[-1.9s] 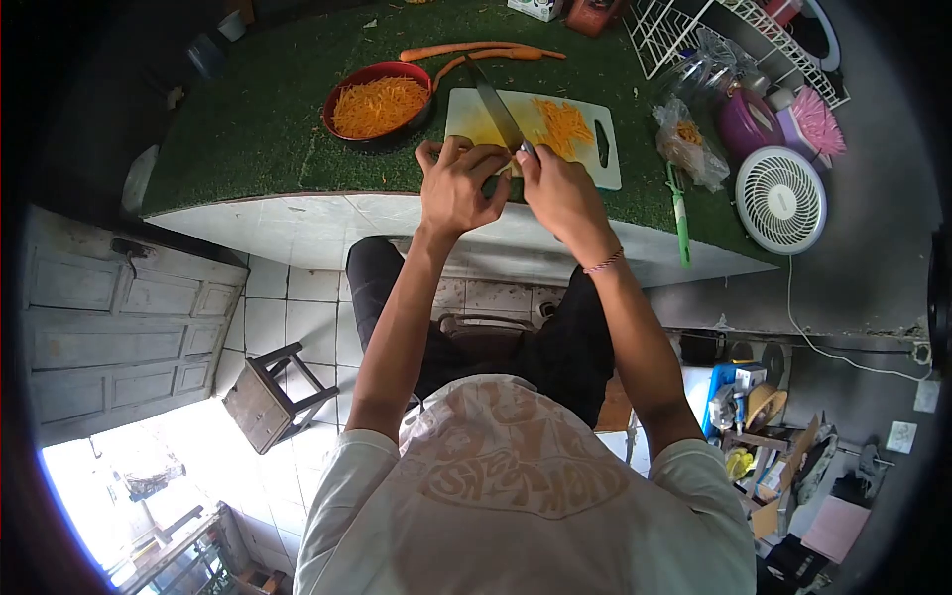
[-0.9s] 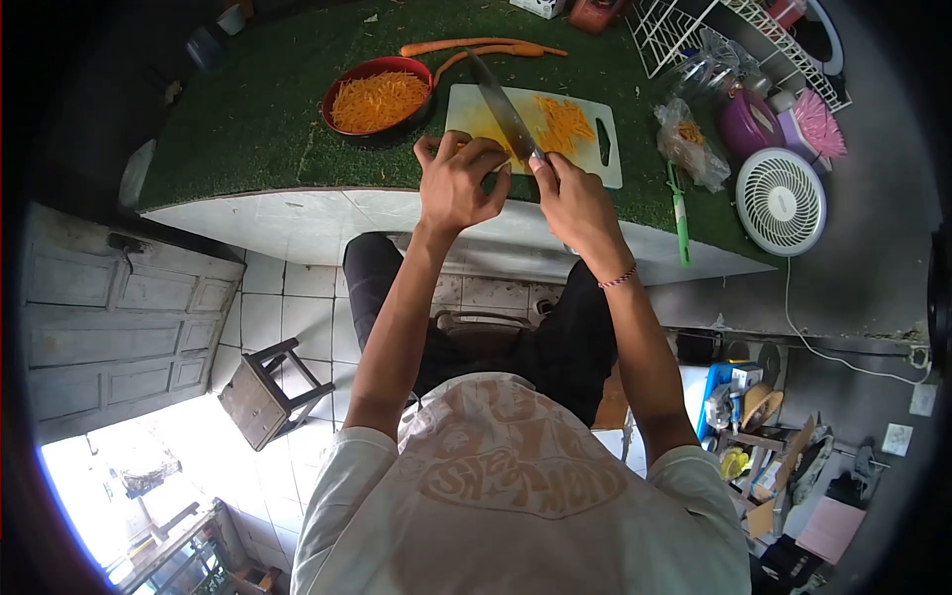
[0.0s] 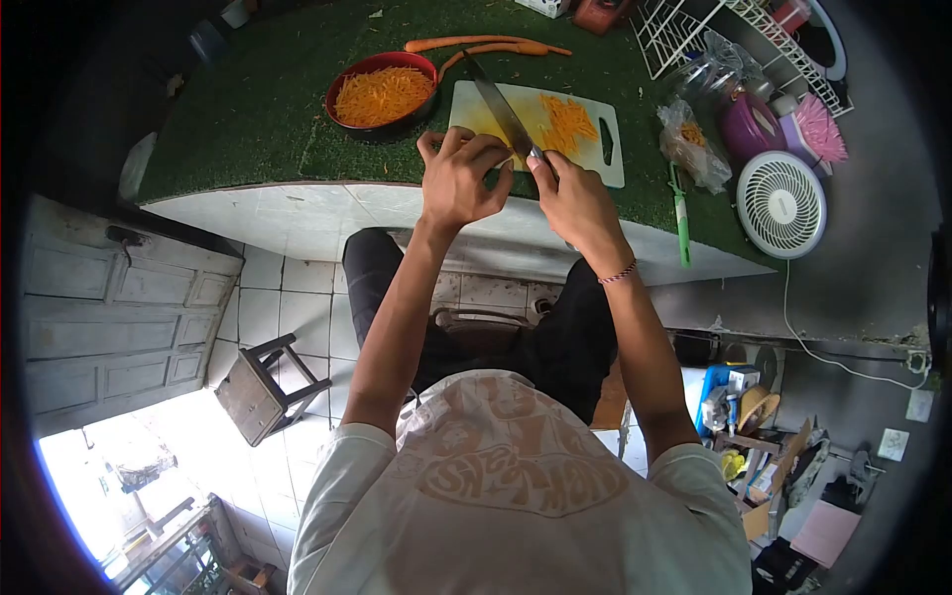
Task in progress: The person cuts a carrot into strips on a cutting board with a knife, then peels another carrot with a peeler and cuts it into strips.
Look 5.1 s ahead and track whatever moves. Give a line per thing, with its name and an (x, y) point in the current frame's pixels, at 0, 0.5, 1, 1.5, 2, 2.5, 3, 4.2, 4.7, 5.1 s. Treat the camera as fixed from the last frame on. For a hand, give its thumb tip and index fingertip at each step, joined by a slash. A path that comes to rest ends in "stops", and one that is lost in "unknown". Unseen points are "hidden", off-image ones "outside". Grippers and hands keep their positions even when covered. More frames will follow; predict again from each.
steel kitchen knife: (521, 137) (520, 142) (513, 141) (533, 133) (550, 127) (549, 126) (540, 145) (527, 145) stops
thin carrot slice: (504, 161) (503, 162) (503, 161) (501, 162) (468, 151) (473, 149) (500, 152) (506, 158) stops
left hand: (503, 166)/(504, 157) (503, 168)/(505, 156) (504, 169)/(506, 157) (503, 165)/(503, 156) (471, 157)/(463, 141) (481, 150)/(480, 139) (501, 151)/(503, 141) (504, 161)/(509, 151) stops
right hand: (533, 161)/(541, 176) (531, 169)/(544, 180) (518, 168)/(533, 173) (544, 145)/(546, 170) (561, 141)/(564, 165) (562, 142)/(562, 166) (550, 158)/(550, 179) (540, 165)/(549, 179) (542, 147)/(543, 173) (537, 158)/(544, 170)

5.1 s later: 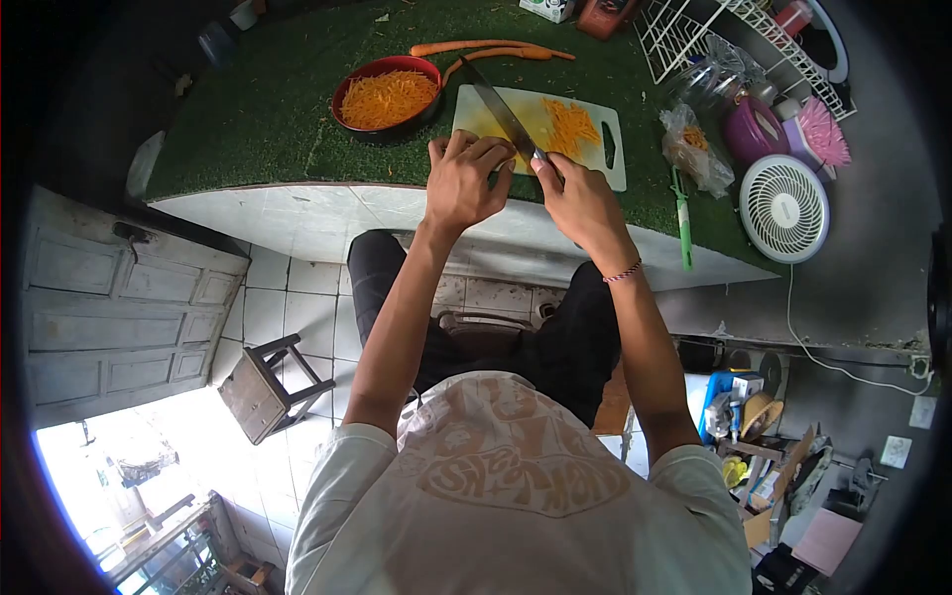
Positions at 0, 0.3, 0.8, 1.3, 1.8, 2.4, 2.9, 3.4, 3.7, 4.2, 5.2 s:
steel kitchen knife: (524, 143) (521, 138) (525, 146) (527, 145) (518, 144) (521, 141) (514, 128) (523, 141) (521, 143) (515, 124) (562, 138)
thin carrot slice: (507, 161) (506, 162) (506, 162) (506, 161) (506, 163) (507, 163) (505, 163) (506, 162) (506, 163) (507, 162) (463, 156)
left hand: (507, 165)/(510, 155) (506, 168)/(509, 157) (506, 166)/(507, 154) (506, 167)/(508, 153) (507, 168)/(509, 153) (507, 167)/(508, 154) (506, 166)/(507, 155) (506, 167)/(508, 155) (507, 168)/(509, 155) (506, 166)/(509, 155) (468, 158)/(453, 148)
right hand: (538, 161)/(546, 173) (533, 155)/(542, 166) (537, 161)/(546, 176) (543, 161)/(553, 178) (526, 165)/(539, 170) (535, 157)/(542, 171) (528, 140)/(534, 158) (541, 151)/(548, 171) (536, 159)/(545, 172) (530, 134)/(540, 159) (574, 149)/(578, 179)

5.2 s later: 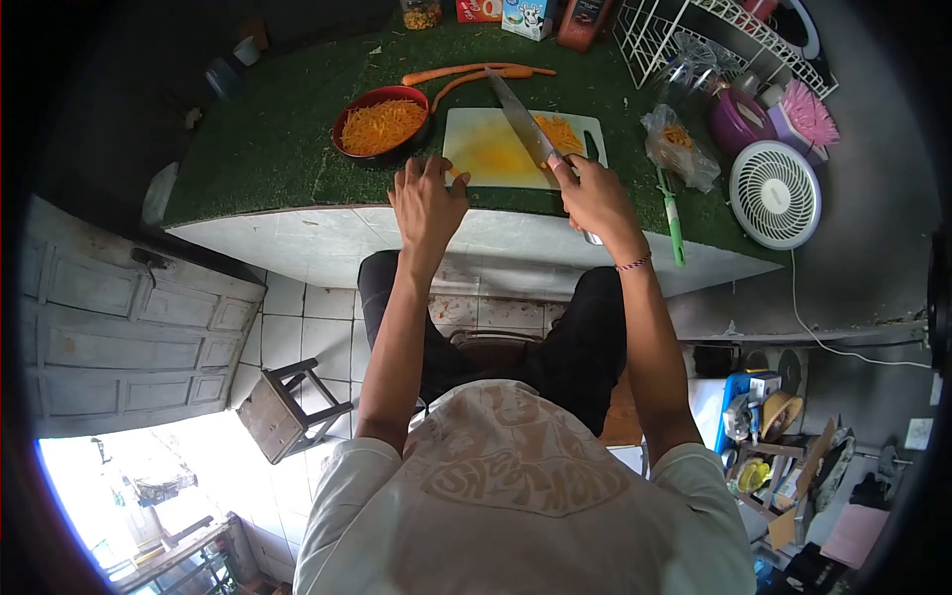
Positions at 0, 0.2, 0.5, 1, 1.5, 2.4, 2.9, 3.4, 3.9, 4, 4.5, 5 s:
steel kitchen knife: (541, 149) (539, 149) (532, 155) (522, 158) (519, 158) (517, 155) (504, 145) (514, 157) (503, 148) (505, 141) (513, 156) (507, 143)
thin carrot slice: (454, 174) (453, 174) (465, 174) (496, 165) (501, 170) stops
left hand: (459, 176)/(444, 167) (460, 177)/(442, 170) (470, 177)/(460, 167) (506, 163)/(494, 156) (501, 174)/(500, 166) (502, 175)/(499, 167) (501, 176)/(500, 167) stops
right hand: (553, 158)/(561, 186) (551, 157)/(558, 187) (543, 163)/(551, 191) (532, 165)/(542, 192) (532, 168)/(540, 193) (532, 164)/(539, 189) (512, 159)/(525, 170) (524, 167)/(536, 187) (511, 159)/(526, 170) (515, 151)/(525, 176) (525, 167)/(535, 185) (519, 150)/(528, 178)

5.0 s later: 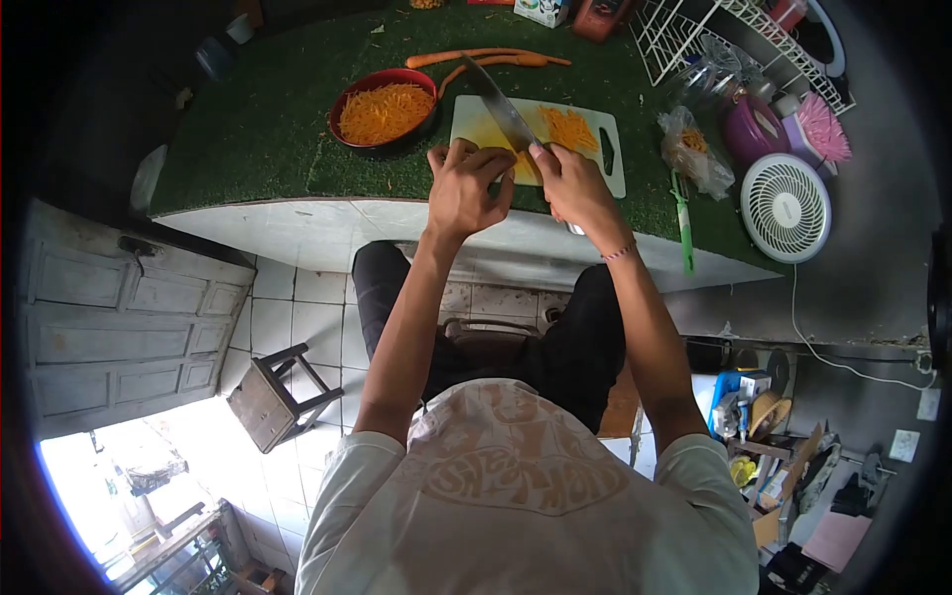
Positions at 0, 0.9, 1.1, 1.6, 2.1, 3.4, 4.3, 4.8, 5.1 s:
steel kitchen knife: (521, 137) (516, 144) (518, 131) (523, 149) (513, 133) (521, 154) (519, 150) (536, 164) (535, 167)
right hand: (534, 147)/(540, 175) (529, 157)/(542, 175) (527, 135)/(535, 160) (539, 164)/(547, 178) (526, 143)/(536, 166) (534, 170)/(546, 181) (527, 166)/(541, 172) (552, 176)/(558, 202) (547, 176)/(551, 204)

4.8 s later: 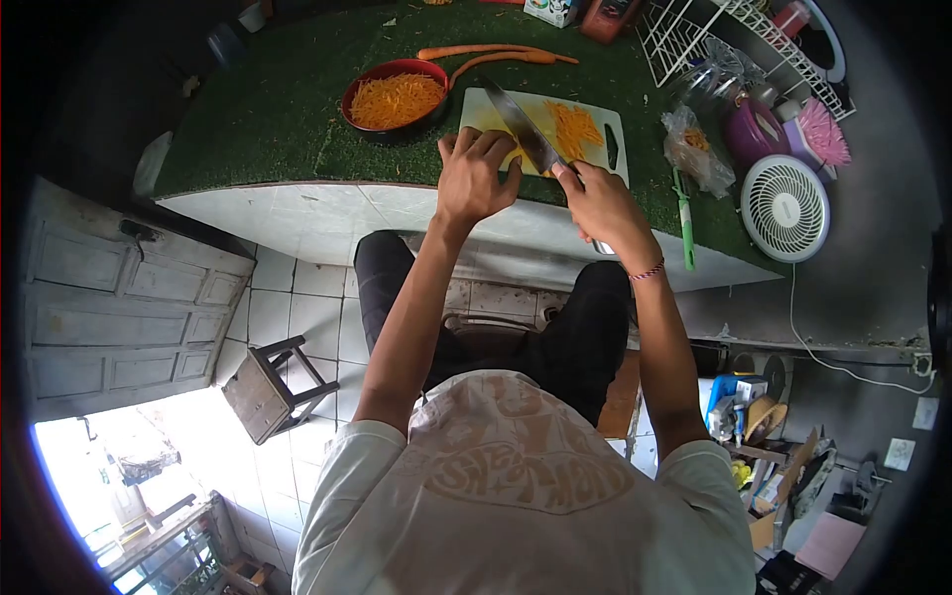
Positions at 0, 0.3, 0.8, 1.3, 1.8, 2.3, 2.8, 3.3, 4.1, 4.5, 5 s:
steel kitchen knife: (543, 155) (542, 157) (557, 143) (577, 158) (580, 161) (591, 164) (544, 166) (590, 150) (552, 151) (564, 151) (566, 149)
left hand: (513, 161)/(513, 148) (512, 154)/(509, 141) (505, 150)/(503, 144) (523, 168)/(515, 161) (578, 131)/(579, 119) (700, 113)/(704, 107) (515, 134)/(512, 131) (520, 162)/(522, 136) (574, 177)/(571, 133) (558, 151)/(540, 105) (569, 150)/(562, 121)
right hand: (558, 166)/(564, 193) (553, 166)/(557, 194) (570, 157)/(566, 179) (591, 173)/(580, 191) (594, 179)/(582, 195) (603, 188)/(592, 200) (558, 182)/(559, 204) (592, 161)/(591, 150) (569, 194)/(575, 167) (575, 197)/(579, 167) (581, 193)/(584, 164)

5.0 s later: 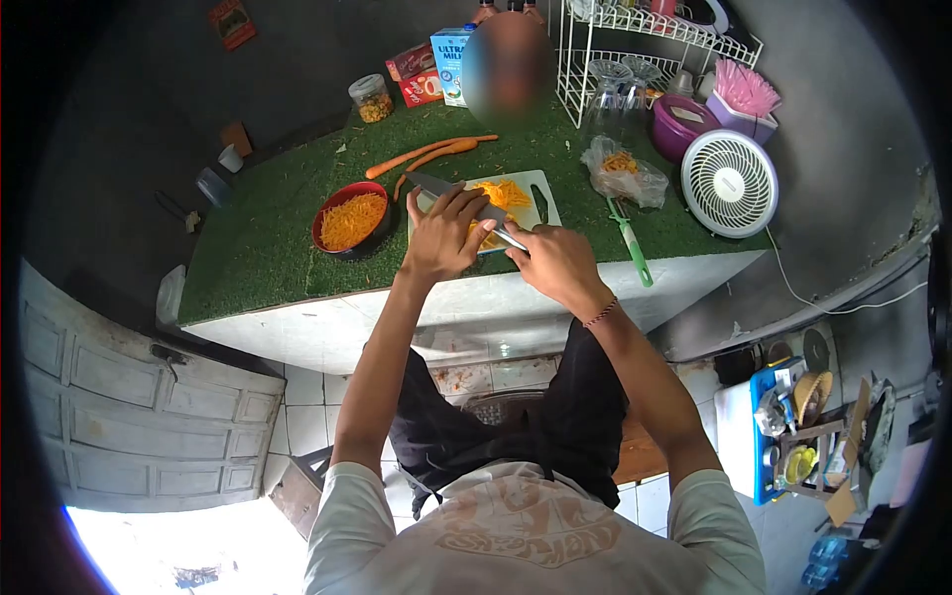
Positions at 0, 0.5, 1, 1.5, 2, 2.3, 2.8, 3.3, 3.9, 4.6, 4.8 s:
steel kitchen knife: (491, 222) (493, 216) (506, 252) (517, 220) (515, 220) (501, 230) (496, 233) (570, 216) (577, 208) stops
green peeler: (632, 244) (632, 244) (632, 244) (632, 244) (632, 244) (632, 244) (632, 244) (632, 244) (628, 225) (630, 227) (618, 207)
curved carrot with a thin tail: (431, 155) (431, 155) (431, 155) (431, 155) (431, 155) (431, 155) (431, 155) (431, 155) (431, 155) (440, 137) (457, 204)
left hand: (490, 223)/(482, 199) (488, 206)/(477, 178) (440, 254)/(431, 217) (451, 257)/(446, 239) (453, 256)/(441, 235) (483, 251)/(465, 215) (508, 243)/(488, 206) (476, 217)/(455, 175) (422, 169)/(415, 162) (415, 140)/(405, 133) (421, 225)/(418, 224)
right hand: (513, 255)/(508, 230) (518, 246)/(512, 220) (533, 262)/(528, 259) (540, 228)/(546, 240) (541, 235)/(539, 228) (534, 264)/(525, 233) (530, 269)/(521, 244) (575, 234)/(581, 212) (615, 240)/(629, 214) (633, 250)/(636, 240) (614, 234)/(619, 233)

